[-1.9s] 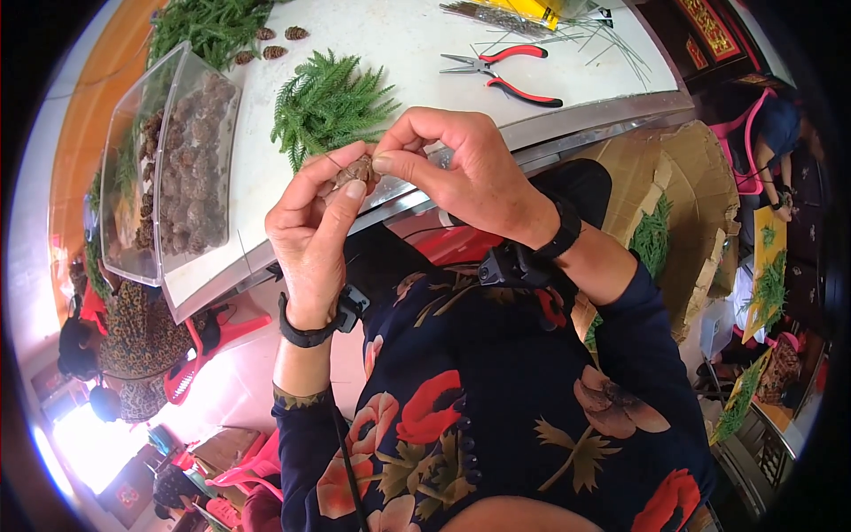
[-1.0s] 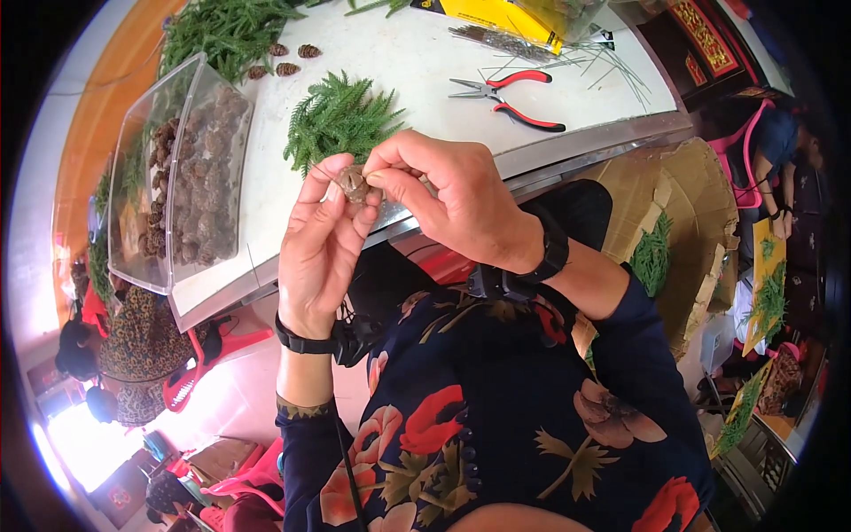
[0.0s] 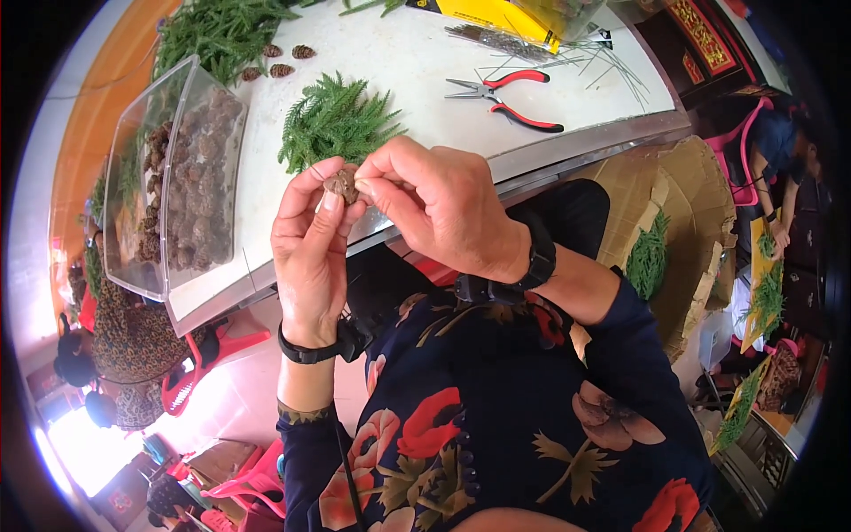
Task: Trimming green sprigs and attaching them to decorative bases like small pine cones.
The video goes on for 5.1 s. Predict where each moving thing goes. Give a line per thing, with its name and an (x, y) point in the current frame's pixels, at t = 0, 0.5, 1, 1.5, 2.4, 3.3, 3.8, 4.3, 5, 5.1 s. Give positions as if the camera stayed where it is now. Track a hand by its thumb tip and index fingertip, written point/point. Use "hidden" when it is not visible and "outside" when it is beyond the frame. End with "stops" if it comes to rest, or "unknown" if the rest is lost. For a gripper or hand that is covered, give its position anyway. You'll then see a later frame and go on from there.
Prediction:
small brown pine cone: (343, 186) (342, 197) (341, 201) (352, 202) (362, 200) (367, 223) (354, 216) (360, 196) (358, 203) (353, 204)
thin floral wire: (356, 182) (358, 192) (358, 196) (364, 191) (331, 171) (376, 197) (343, 188) (362, 159) (362, 173) (362, 176)
left hand: (329, 191)/(330, 157) (308, 190)/(329, 170) (308, 190)/(331, 173) (324, 194)/(341, 179) (348, 197)/(359, 192) (357, 201)/(366, 198) (348, 202)/(345, 183) (351, 175)/(381, 194) (354, 185)/(371, 199) (350, 185)/(368, 202)
right hand: (372, 180)/(377, 176) (375, 190)/(379, 186) (375, 185)/(377, 181) (378, 184)/(383, 184) (341, 180)/(341, 177) (383, 181)/(395, 177) (355, 189)/(348, 189) (370, 163)/(362, 164) (372, 174)/(371, 176) (376, 178)/(375, 179)

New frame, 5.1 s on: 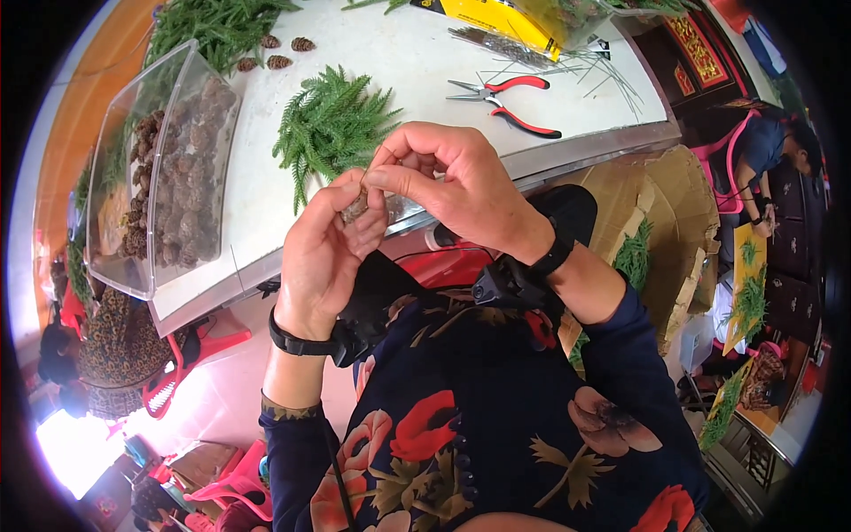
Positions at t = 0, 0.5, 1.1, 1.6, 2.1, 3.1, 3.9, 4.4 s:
small brown pine cone: (354, 205) (369, 213) (378, 217) (382, 205) (385, 208) (362, 211) (451, 187) hidden
thin floral wire: (364, 176) hidden hidden hidden hidden (367, 183) (446, 158) (345, 82)
green pine sprig: hidden hidden hidden hidden hidden hidden (301, 68) (304, 112)
left hand: (351, 184)/(369, 203) (367, 199)/(388, 209) (377, 207)/(399, 214) (386, 211)/(387, 195) (385, 212)/(403, 211) (373, 212)/(351, 176) (266, 79)/(266, 56) (279, 136)/(269, 110)
right hand: (379, 179)/(377, 180) (406, 177)/(393, 174) (412, 192)/(393, 185) (406, 193)/(400, 180) (414, 187)/(396, 177) (384, 191)/(377, 192) (466, 169)/(461, 175) (360, 106)/(359, 96)

